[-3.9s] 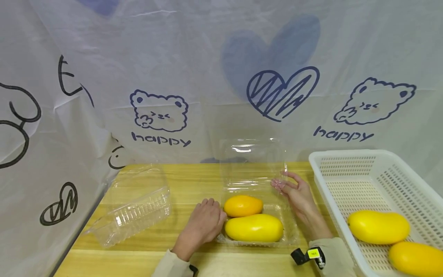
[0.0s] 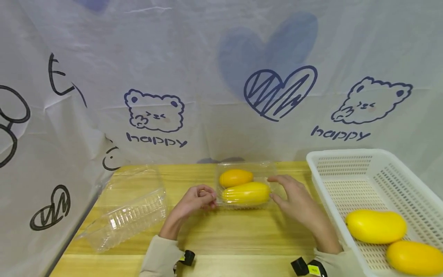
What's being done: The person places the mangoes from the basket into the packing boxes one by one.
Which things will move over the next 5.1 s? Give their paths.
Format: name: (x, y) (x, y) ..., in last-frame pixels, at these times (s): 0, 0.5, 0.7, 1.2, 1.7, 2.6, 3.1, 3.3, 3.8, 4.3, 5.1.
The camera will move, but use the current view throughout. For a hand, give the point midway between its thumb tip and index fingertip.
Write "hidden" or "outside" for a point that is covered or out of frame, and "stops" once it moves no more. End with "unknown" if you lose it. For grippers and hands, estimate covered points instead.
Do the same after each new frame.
left hand: (214, 193) (215, 193) (215, 193) (215, 194) (215, 194) (215, 191) (216, 191) (216, 190) (215, 190) (214, 193) (260, 207)
right hand: (265, 184) (239, 207) (229, 213) (219, 203) (219, 200) (218, 202) (230, 197) (246, 185) (276, 173) (277, 179) (272, 183)

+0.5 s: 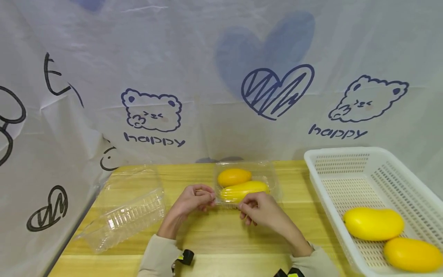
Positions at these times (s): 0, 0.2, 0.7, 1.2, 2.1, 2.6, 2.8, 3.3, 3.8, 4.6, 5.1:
left hand: (213, 193) (213, 192) (213, 193) (213, 193) (213, 190) (214, 190) (214, 189) (213, 189) (212, 192) (259, 206) (261, 196)
right hand: (237, 206) (228, 212) (217, 202) (217, 199) (217, 201) (228, 196) (244, 184) (274, 172) (275, 178) (270, 181) (269, 182)

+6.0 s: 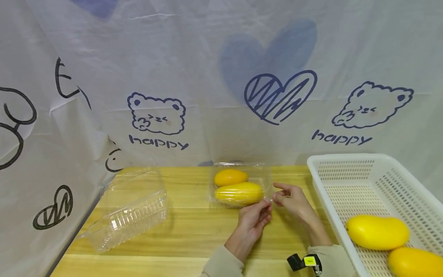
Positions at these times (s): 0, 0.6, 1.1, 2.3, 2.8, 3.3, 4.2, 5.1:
clear plastic box with two mangoes: (240, 185) (241, 182) (240, 182) (234, 182) (231, 181) (231, 181) (228, 178) (217, 175)
clear plastic clamshell box: (127, 211) (127, 211) (127, 211) (127, 211) (125, 211) (124, 210) (125, 219) (126, 237)
left hand: (266, 197) (267, 195) (259, 196) (157, 179) (105, 188) (98, 206) (97, 220) (89, 239)
right hand: (270, 187) (269, 186) (268, 185) (262, 181) (258, 180) (259, 179) (256, 177) (243, 175)

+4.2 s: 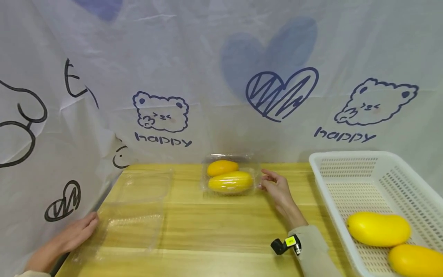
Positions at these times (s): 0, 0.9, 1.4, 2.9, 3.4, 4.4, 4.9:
clear plastic box with two mangoes: (230, 175) (220, 172) (208, 171) (158, 172) (151, 172) stops
clear plastic clamshell box: (132, 214) (133, 231) (138, 239) (140, 244) (143, 244) (178, 244) (201, 239)
left hand: (106, 214) (98, 232) (101, 240) (103, 244) (104, 247) (135, 247) (159, 241)
right hand: (258, 174) (246, 173) (233, 172) (185, 171) (181, 169) (214, 163) (232, 165)

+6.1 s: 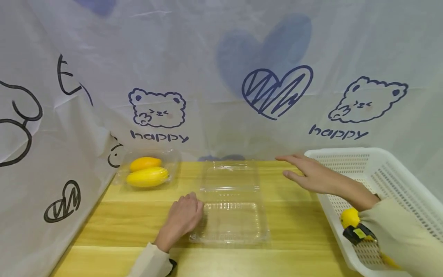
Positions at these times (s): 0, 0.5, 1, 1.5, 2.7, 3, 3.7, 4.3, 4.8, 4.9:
large yellow mango: (351, 219) (351, 219) (351, 219) (351, 219) (351, 223) (350, 221) (343, 210) (333, 196) (302, 189) (293, 186)
right hand: (274, 163) (310, 163) (330, 173) (342, 189) (351, 222) (352, 220) unknown

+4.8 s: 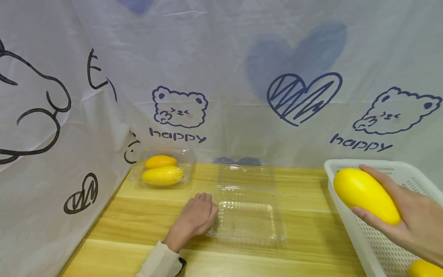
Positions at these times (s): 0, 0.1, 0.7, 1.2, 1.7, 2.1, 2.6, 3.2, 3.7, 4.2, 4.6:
large yellow mango: (367, 196) (362, 193) (342, 180) (323, 172) (306, 175) (294, 180) (277, 187) (258, 201) (250, 209) (247, 219) (243, 223)
right hand: (348, 183) (346, 181) (333, 171) (318, 167) (299, 171) (288, 178) (272, 185) (257, 200) (251, 206) (246, 214) (242, 217)

